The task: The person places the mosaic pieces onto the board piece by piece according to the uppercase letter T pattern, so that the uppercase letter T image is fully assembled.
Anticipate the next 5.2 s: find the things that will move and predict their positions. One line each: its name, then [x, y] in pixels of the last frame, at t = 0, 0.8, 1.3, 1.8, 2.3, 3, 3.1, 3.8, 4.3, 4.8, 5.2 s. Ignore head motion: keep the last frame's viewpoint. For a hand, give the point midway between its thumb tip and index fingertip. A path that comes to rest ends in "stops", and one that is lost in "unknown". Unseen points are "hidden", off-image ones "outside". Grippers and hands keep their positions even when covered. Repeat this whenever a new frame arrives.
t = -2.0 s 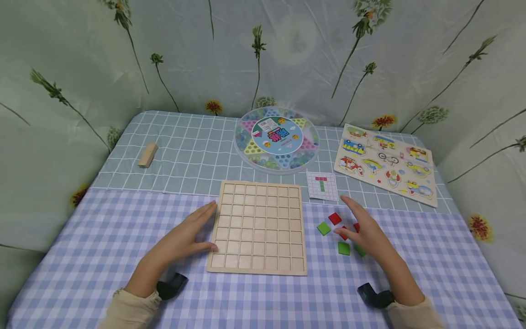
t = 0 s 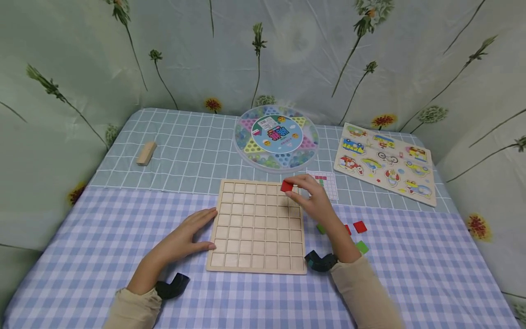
red square tile: [287, 186] [251, 197] stops
red square tile: [347, 230] [347, 230] [347, 230] [347, 230] [347, 230] [347, 230] [347, 230] [342, 220] [303, 193] [266, 193] [262, 199]
right hand: [284, 188] [246, 198] [246, 199] [272, 196] [322, 211] [342, 231] [342, 232] [338, 222] [299, 194] [262, 194] [257, 199]

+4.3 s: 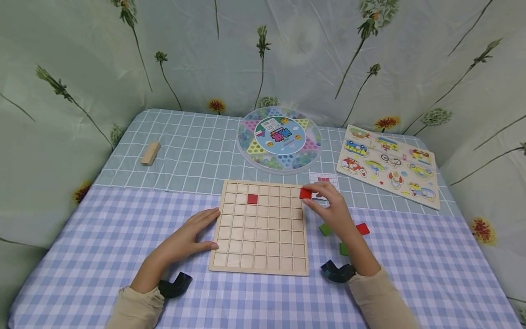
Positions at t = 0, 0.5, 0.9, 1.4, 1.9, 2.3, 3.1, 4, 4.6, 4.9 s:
red square tile: [306, 194] [269, 194] [265, 199] stops
red square tile: [362, 228] [362, 228] [362, 228] [362, 228] [362, 228] [362, 228] [362, 228] [354, 215] [290, 190] [276, 196]
right hand: [302, 195] [265, 195] [260, 200] [267, 196] [315, 201] [345, 209] [359, 227] [350, 215] [287, 191] [272, 197]

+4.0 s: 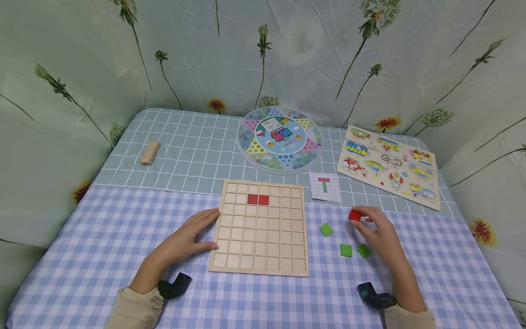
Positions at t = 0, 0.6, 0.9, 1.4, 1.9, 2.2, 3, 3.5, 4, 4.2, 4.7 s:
red square tile: [355, 216] [291, 190] [277, 197] [275, 200] stops
green square tile: [326, 229] [326, 229] [326, 229] [326, 229] [326, 229] [326, 229] [326, 229] [328, 233] [320, 219] [305, 213] [269, 215]
right hand: [350, 216] [288, 192] [272, 197] [270, 202] [293, 197] [316, 208] [322, 230] [323, 235] [314, 221] [301, 215] [265, 217]

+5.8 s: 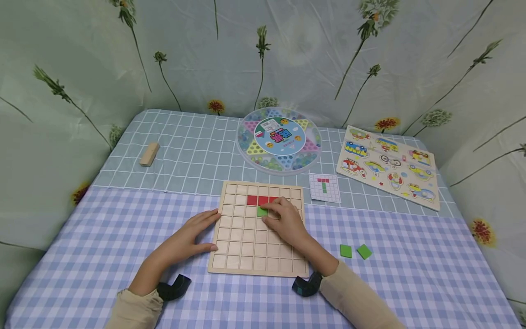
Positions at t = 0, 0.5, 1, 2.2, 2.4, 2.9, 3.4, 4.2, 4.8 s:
green square tile: [346, 250] [346, 250] [346, 250] [346, 250] [343, 242] [307, 225] [274, 221] [261, 224] [262, 223]
right hand: [259, 214] [288, 215] [333, 231] [343, 253] [340, 245] [306, 228] [270, 224] [258, 226] [299, 223]

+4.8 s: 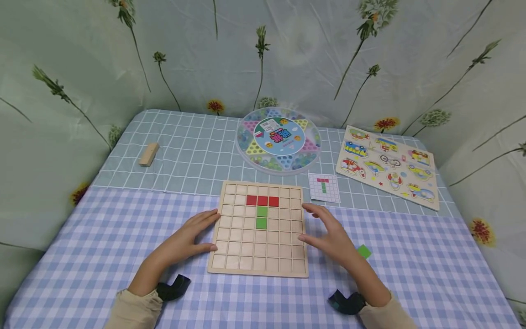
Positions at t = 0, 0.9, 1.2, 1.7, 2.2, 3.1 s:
green square tile: [364, 251] [364, 251] [364, 251] [363, 253] [347, 230] [270, 234]
right hand: [298, 223] [360, 244] [361, 250] [362, 254] [345, 233] [267, 235]

